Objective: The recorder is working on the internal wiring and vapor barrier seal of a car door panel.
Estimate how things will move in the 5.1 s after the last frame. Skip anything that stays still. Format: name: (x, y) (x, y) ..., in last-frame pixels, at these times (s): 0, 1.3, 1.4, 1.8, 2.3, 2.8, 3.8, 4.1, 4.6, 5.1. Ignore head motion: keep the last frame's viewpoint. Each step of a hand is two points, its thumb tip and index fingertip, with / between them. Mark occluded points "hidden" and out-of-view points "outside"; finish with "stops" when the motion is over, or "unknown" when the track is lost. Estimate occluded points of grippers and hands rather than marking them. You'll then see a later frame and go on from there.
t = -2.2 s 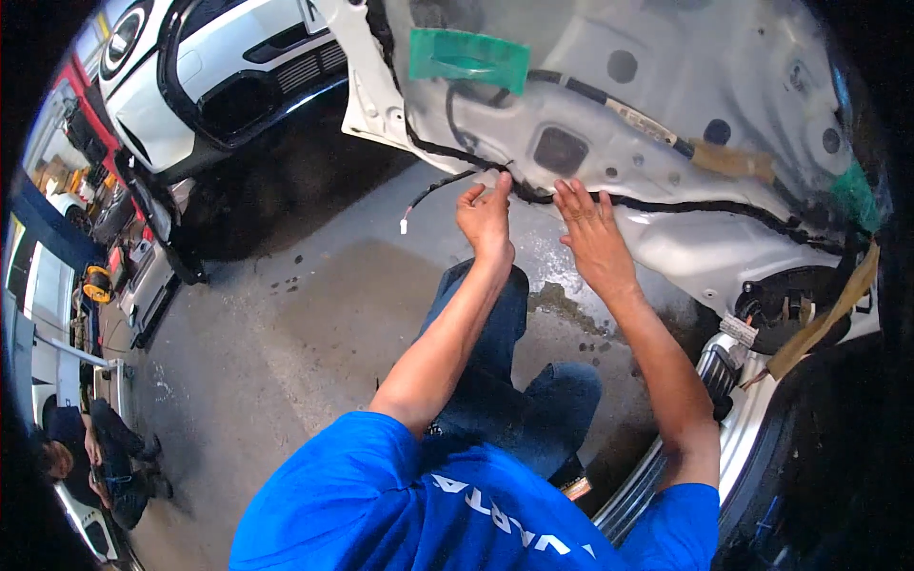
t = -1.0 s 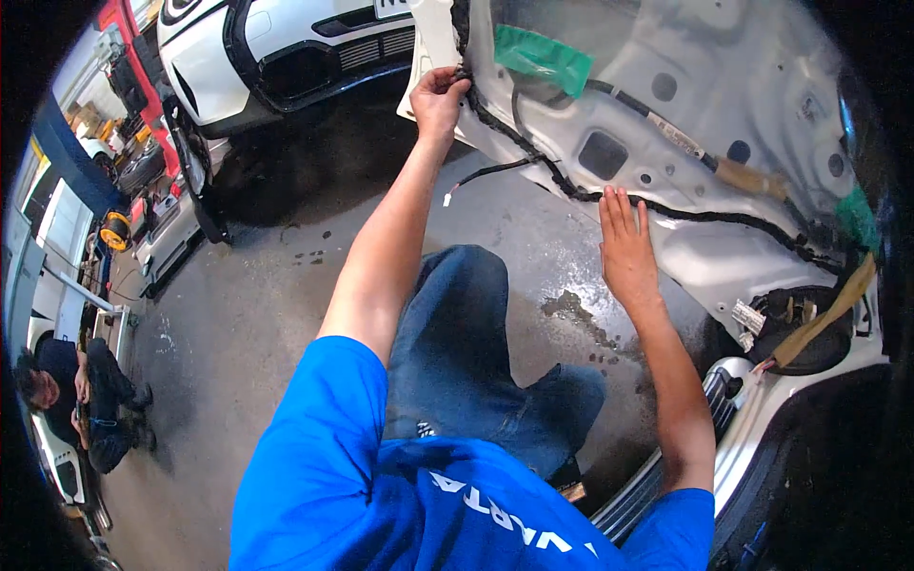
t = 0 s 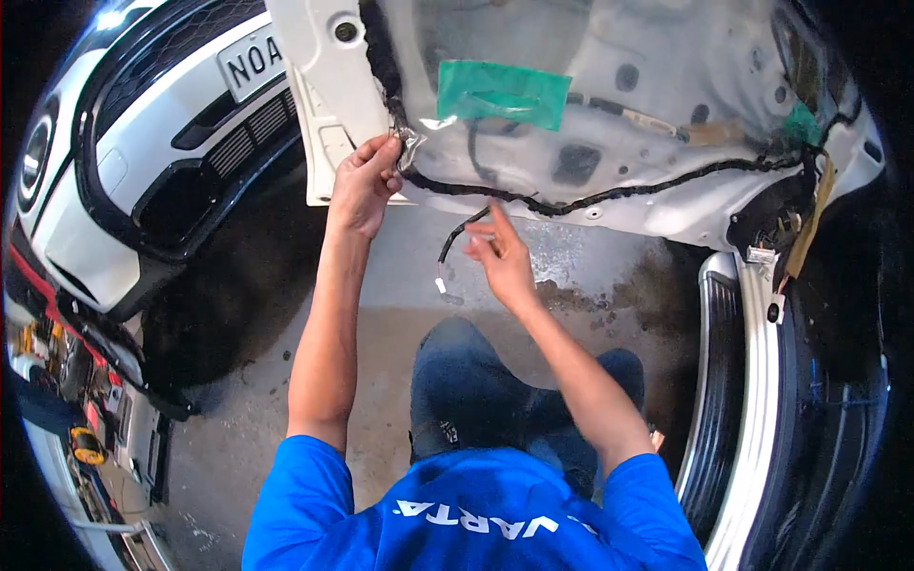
left hand: (396, 143)/(398, 140) (400, 138)/(384, 139) (394, 136)/(381, 142) (440, 163)/(387, 151) (437, 158)/(386, 156) (460, 167)/(403, 129) (387, 95)/(363, 84) (388, 93)/(374, 89) (388, 89)/(379, 88) (384, 79)/(368, 89)
right hand: (474, 243)/(477, 218) (535, 216)/(526, 189) (541, 219)/(532, 195) (556, 230)/(549, 214) (521, 233)/(504, 198) (503, 240)/(492, 200) (503, 105)/(498, 93) (497, 118)/(495, 108) (497, 119)/(489, 107) (435, 196)/(418, 152)

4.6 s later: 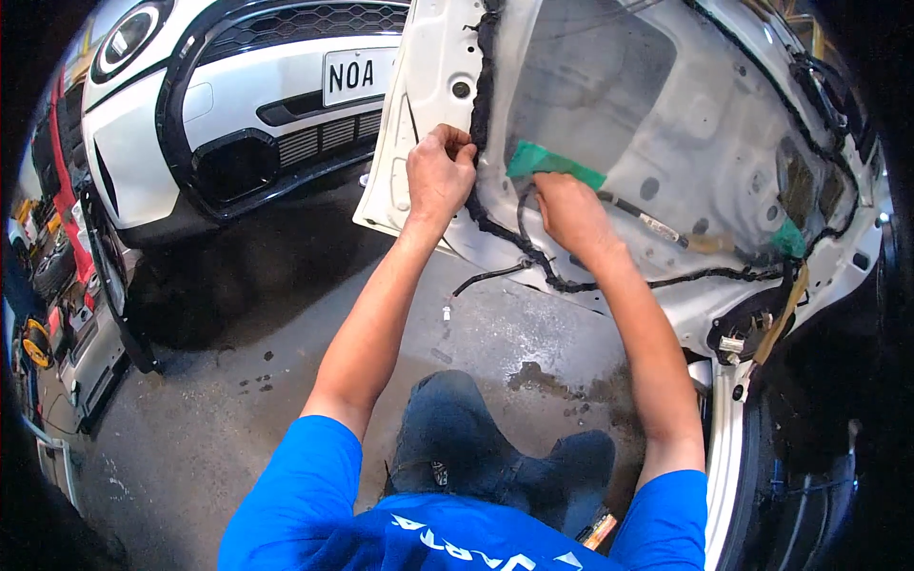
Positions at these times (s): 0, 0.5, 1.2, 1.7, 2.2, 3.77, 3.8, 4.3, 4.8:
left hand: (468, 148)/(461, 144) (467, 138)/(452, 142) (471, 126)/(397, 88) (488, 175)/(428, 118) (498, 149)/(462, 98) (428, 242)/(424, 202) (468, 267)/(463, 220) (562, 308)/(584, 272) (646, 310)/(679, 283)
right hand: (543, 199)/(540, 188) (475, 248)/(474, 208) (455, 217)/(463, 170) (463, 269)/(466, 234) (525, 384)/(536, 358) (570, 316)/(585, 281) (572, 316)/(589, 281) (626, 298)/(657, 262) (670, 278)/(697, 256)

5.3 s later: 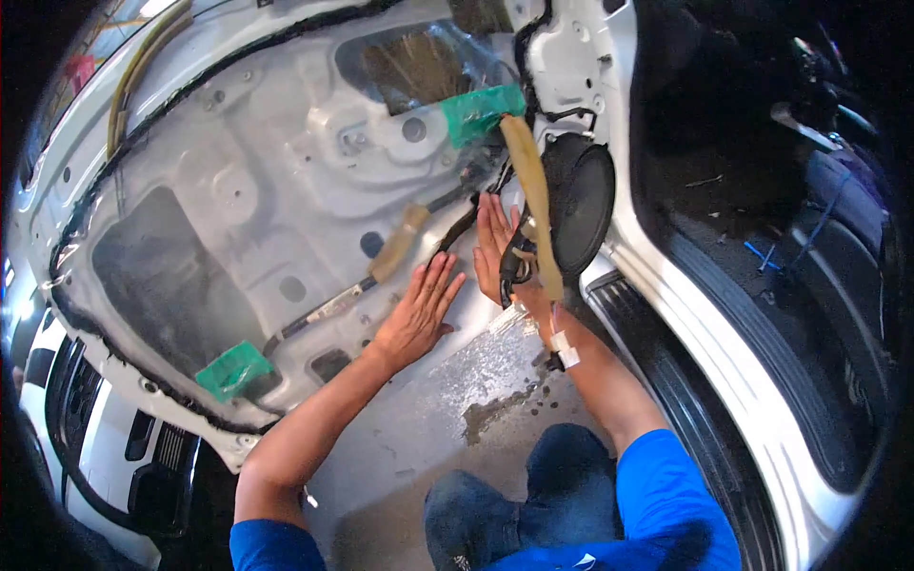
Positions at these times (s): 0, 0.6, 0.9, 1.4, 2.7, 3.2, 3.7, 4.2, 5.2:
tan-sleeved wiring harness with white connector: (534, 200) (534, 200) (534, 200) (519, 189) outside outside outside stops
left hand: (450, 328)/(458, 273) (467, 302)/(485, 238) (479, 308)/(489, 247) (491, 322)/(497, 297) (442, 142)/(482, 182) outside outside outside outside
right hand: (474, 256)/(468, 215) (487, 241)/(478, 204) (493, 261)/(484, 226) (603, 278)/(556, 284) outside outside outside outside outside

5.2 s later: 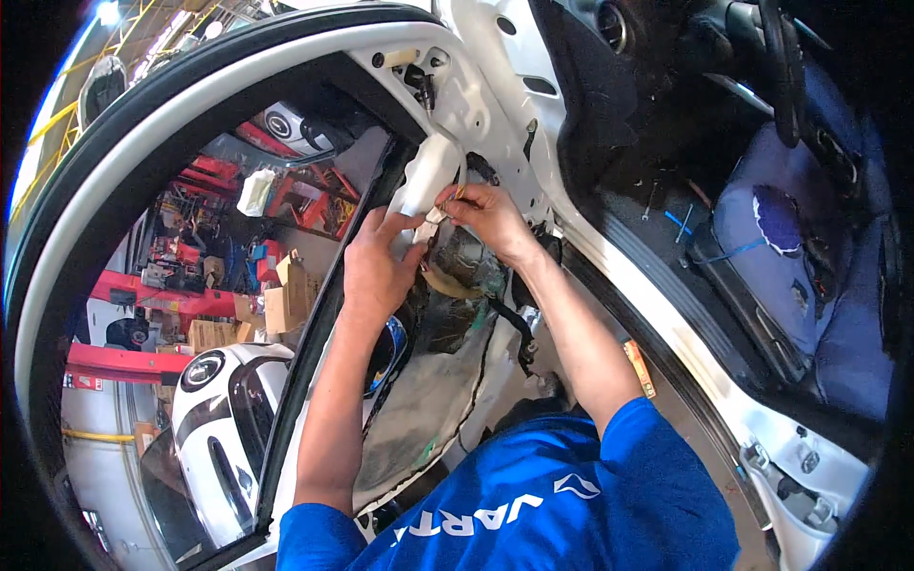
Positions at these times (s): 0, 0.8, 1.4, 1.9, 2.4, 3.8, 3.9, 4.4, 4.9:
left hand: (422, 250)/(414, 222) (429, 250)/(426, 223) (424, 243)/(410, 222) (423, 248)/(415, 225) (423, 249)/(414, 211) (421, 233)/(425, 209) (421, 232)/(423, 209) (415, 227)/(421, 202) (426, 231)/(416, 154)
right hand: (444, 204)/(437, 201) (444, 197)/(441, 208) (442, 193)/(442, 200) (434, 192)/(441, 195) (428, 202)/(437, 203) (435, 234)/(438, 216) (434, 236)/(438, 220) (440, 238)/(442, 213) (500, 261)/(515, 232)

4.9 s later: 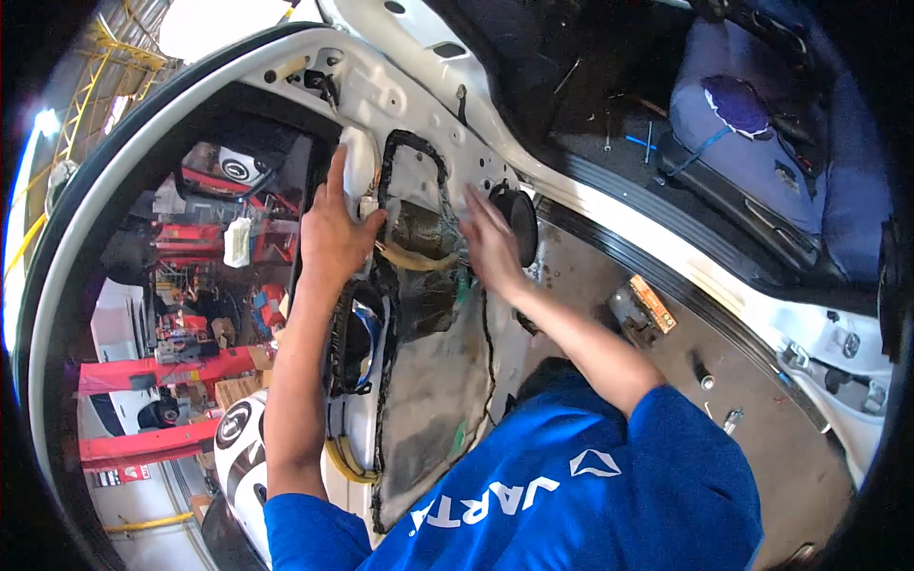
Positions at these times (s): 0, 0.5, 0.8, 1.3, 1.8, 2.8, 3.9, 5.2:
left hand: (376, 217)/(341, 148) (384, 200)/(337, 145) (380, 194)/(336, 146) (394, 155)/(330, 110) (387, 172)/(332, 111) (393, 181)/(336, 117) (393, 181)/(338, 119) (364, 169)/(336, 116)
right hand: (462, 226)/(468, 194) (401, 167)/(417, 130) (386, 161)/(394, 127) (408, 183)/(433, 151) (411, 196)/(436, 166) (449, 251)/(449, 228) (441, 186)/(438, 175) (441, 165)/(439, 142)

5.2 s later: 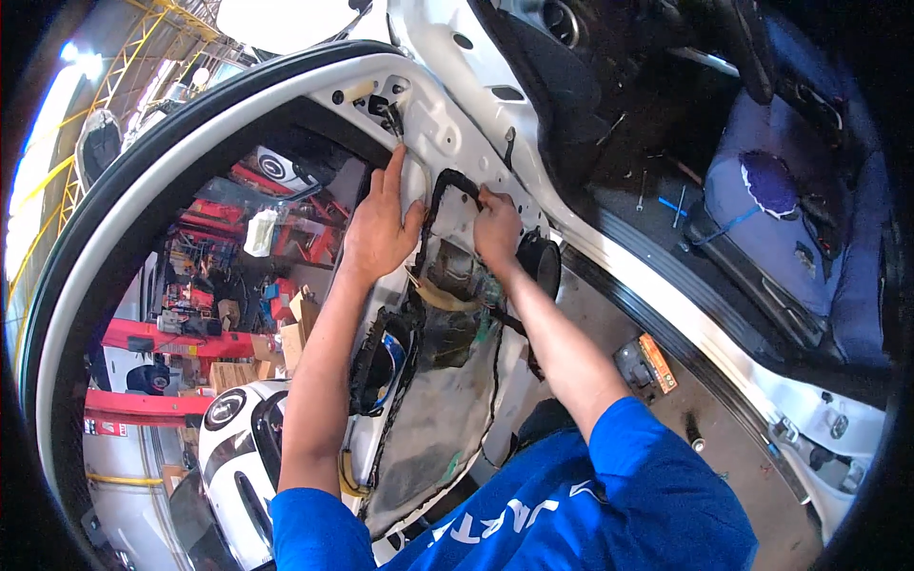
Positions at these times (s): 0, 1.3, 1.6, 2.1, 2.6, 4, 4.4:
left hand: (413, 205)/(393, 148) (416, 202)/(392, 146) (372, 233)/(351, 183) (396, 443)/(394, 436) (329, 449)/(305, 421) (328, 470)/(306, 414) (328, 469)/(309, 416)
right hand: (482, 209)/(483, 186) (442, 181)/(471, 126) (473, 269)/(463, 248) (411, 346)/(426, 328) (412, 379)/(412, 356) (403, 407)/(402, 379) (393, 429)/(393, 405)

